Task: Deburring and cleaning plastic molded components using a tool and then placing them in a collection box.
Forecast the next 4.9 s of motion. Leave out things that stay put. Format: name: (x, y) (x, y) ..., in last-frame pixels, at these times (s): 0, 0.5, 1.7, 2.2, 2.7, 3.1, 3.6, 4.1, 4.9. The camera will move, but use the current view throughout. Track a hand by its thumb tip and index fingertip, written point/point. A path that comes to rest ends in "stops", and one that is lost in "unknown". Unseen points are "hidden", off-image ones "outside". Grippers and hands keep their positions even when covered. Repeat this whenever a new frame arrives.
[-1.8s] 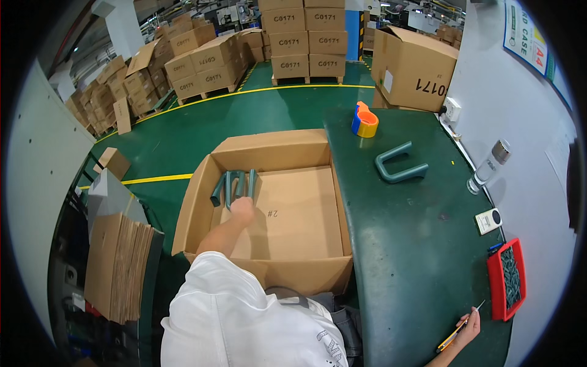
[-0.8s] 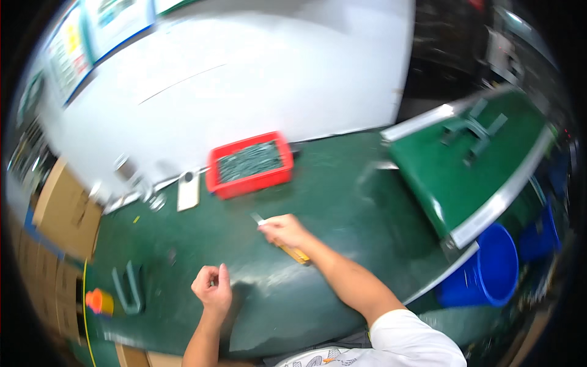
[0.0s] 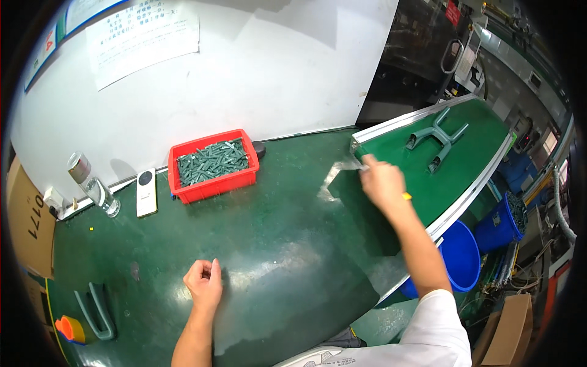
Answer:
yellow utility knife: (385, 182) (449, 177) (261, 243) (263, 239) (257, 235) (252, 251) (261, 241) (259, 223) (252, 275)
green U-shaped plastic part: (431, 144) (431, 144) (222, 241) (222, 242) (215, 246) (198, 251) (220, 232) (214, 228) (165, 252)
left hand: (215, 262)/(212, 272) (216, 261)/(213, 270) (209, 266)/(209, 261) (215, 267)/(214, 265) (203, 267)/(217, 268) (196, 261)/(208, 263) (218, 254)/(233, 253) (214, 255)/(221, 251) (177, 259)/(190, 259)
right hand: (367, 172)/(368, 160) (428, 153)/(432, 156) (240, 219)/(239, 230) (240, 225)/(242, 233) (234, 239)/(234, 225) (228, 257)/(232, 231) (244, 238)/(243, 223) (239, 222)/(241, 218) (243, 267)/(235, 262)

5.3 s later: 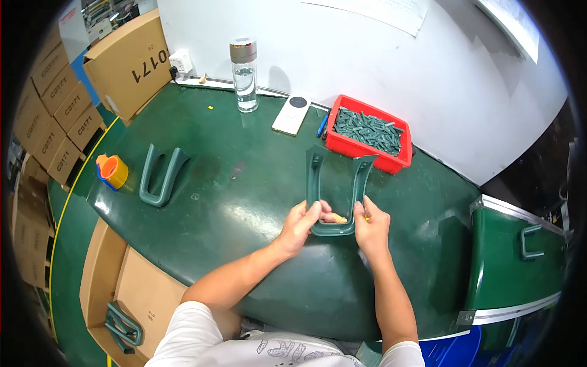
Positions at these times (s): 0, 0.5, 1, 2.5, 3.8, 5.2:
yellow utility knife: (369, 220) (351, 263) (366, 251) (386, 244) (364, 260) (375, 250)
green U-shaped plastic part: (337, 197) (333, 202) (331, 189) (326, 227) (304, 201) (314, 208)
left hand: (320, 207)/(326, 208) (316, 213)/(320, 199) (333, 231)/(333, 222) (334, 263)/(344, 251) (330, 255)/(332, 236) (338, 249)/(339, 237)
right hand: (356, 203)/(357, 201) (340, 228)/(330, 232) (351, 245)/(357, 241) (375, 230)/(379, 234) (352, 259)/(355, 259) (363, 247)/(369, 246)

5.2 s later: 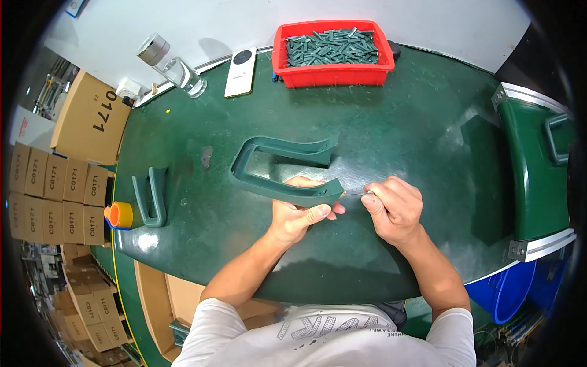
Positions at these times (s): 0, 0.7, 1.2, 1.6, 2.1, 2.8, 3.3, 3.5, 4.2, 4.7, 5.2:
yellow utility knife: (378, 195) (377, 195) (396, 182) (395, 177) (396, 177) (407, 190) (407, 200) (407, 200) (413, 183) (416, 182) (423, 179)
green U-shaped plastic part: (283, 170) (284, 168) (296, 179) (298, 181) (301, 184) (310, 191) (311, 191) (311, 188) (286, 158) (284, 160) (160, 241)
left hand: (328, 208)/(329, 191) (331, 212)/(335, 195) (338, 237)/(338, 213) (336, 243)/(339, 216) (336, 250)/(339, 221) (332, 258)/(341, 232) (331, 257)/(341, 231) (336, 251)/(342, 227) (263, 203)/(284, 173) (276, 202)/(295, 176) (210, 237)/(202, 230)
right hand: (361, 196)/(370, 191) (361, 195)/(370, 192) (382, 172)/(385, 174) (380, 170)/(385, 172) (382, 169)/(386, 170) (405, 152)/(394, 174) (400, 167)/(393, 196) (395, 171)/(390, 197) (416, 140)/(405, 158) (418, 140)/(405, 155) (421, 136)/(410, 145)

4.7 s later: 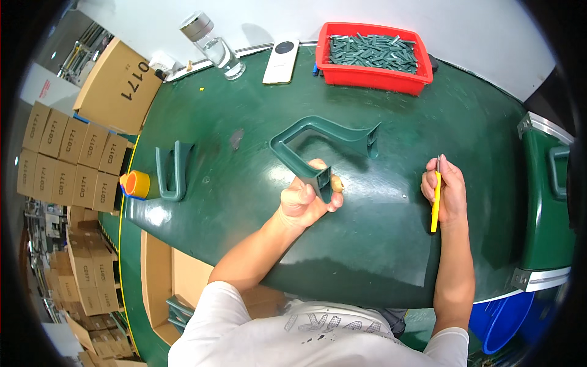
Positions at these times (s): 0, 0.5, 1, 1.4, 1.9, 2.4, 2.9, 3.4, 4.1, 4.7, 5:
yellow utility knife: (437, 195) (443, 194) (446, 187) (440, 196) (487, 161) (536, 175) (389, 208) (395, 189) (383, 188) (388, 178) (386, 180)
green U-shaped plastic part: (319, 151) (183, 210) (188, 289) (177, 290) stops
green U-shaped plastic part: (559, 172) (559, 172) (559, 172) (559, 172) (559, 172) (554, 160) (331, 167) (313, 170) (309, 173) (318, 171) (319, 164)
left hand: (304, 191)/(325, 169) (229, 218)/(221, 209) (200, 287)/(202, 290) (188, 280)/(190, 287) (165, 222)/(160, 215) (323, 169)/(327, 165) (312, 168)/(332, 172) (304, 153)/(316, 163) (305, 159)/(315, 168) (310, 161)/(319, 168) (322, 171)/(326, 172)
right hand: (445, 154)/(431, 167) (447, 151)/(436, 159) (446, 146)/(434, 150) (441, 162)/(431, 152) (478, 156)/(485, 142) (534, 168)/(536, 165) (377, 190)/(370, 194) (372, 178)/(373, 159) (360, 175)/(360, 172) (368, 165)/(371, 162) (364, 161)/(365, 165)

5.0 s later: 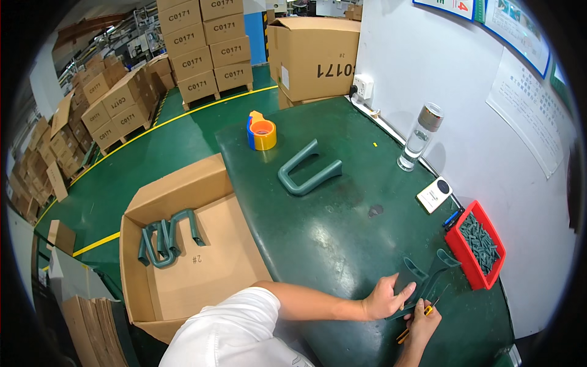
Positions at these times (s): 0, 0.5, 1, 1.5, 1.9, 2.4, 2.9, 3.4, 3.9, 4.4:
yellow utility knife: (419, 320) (401, 333) (484, 327) (420, 324) (410, 334) (415, 334) stops
green U-shaped plastic part: (420, 284) (427, 293) (419, 283) (430, 291) (427, 290) (441, 276) (442, 279) (425, 269) (429, 271) (431, 280)
left hand: (412, 287)/(409, 289) (398, 303)/(400, 296) (406, 273)/(402, 277) (411, 287)/(419, 270) (405, 286)/(420, 280) (407, 305)/(411, 299) (404, 311)/(405, 303) (393, 313)/(405, 296) (394, 316)/(406, 298) (393, 326)/(405, 310)
right hand: (420, 300)/(417, 302) (406, 310)/(406, 314) (494, 312)/(490, 303) (420, 306)/(415, 307) (407, 319)/(393, 323) (410, 324)/(413, 326) (413, 323)/(415, 326) (412, 329)/(412, 331) (406, 330)/(407, 333) (411, 327)/(412, 330)

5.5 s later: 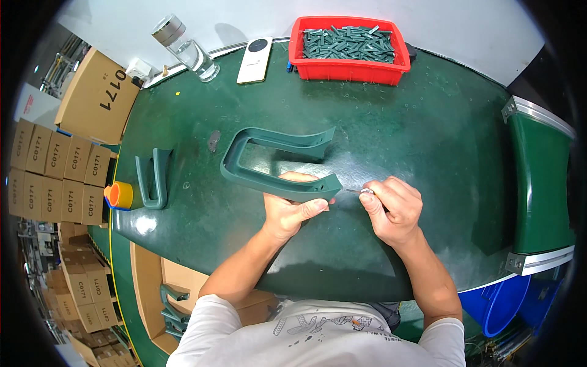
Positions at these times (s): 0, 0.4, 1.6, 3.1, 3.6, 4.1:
yellow utility knife: (376, 193) hidden (374, 205) (396, 173) (397, 172) (403, 165)
green U-shaped plastic part: (277, 165) (277, 165) (268, 159) (291, 170) (293, 177) (301, 176)
left hand: (324, 204)/(315, 181) (322, 205)/(319, 184) (323, 215)/(314, 186) (329, 238)/(329, 204) (329, 245)/(333, 215) (329, 246)/(334, 213)

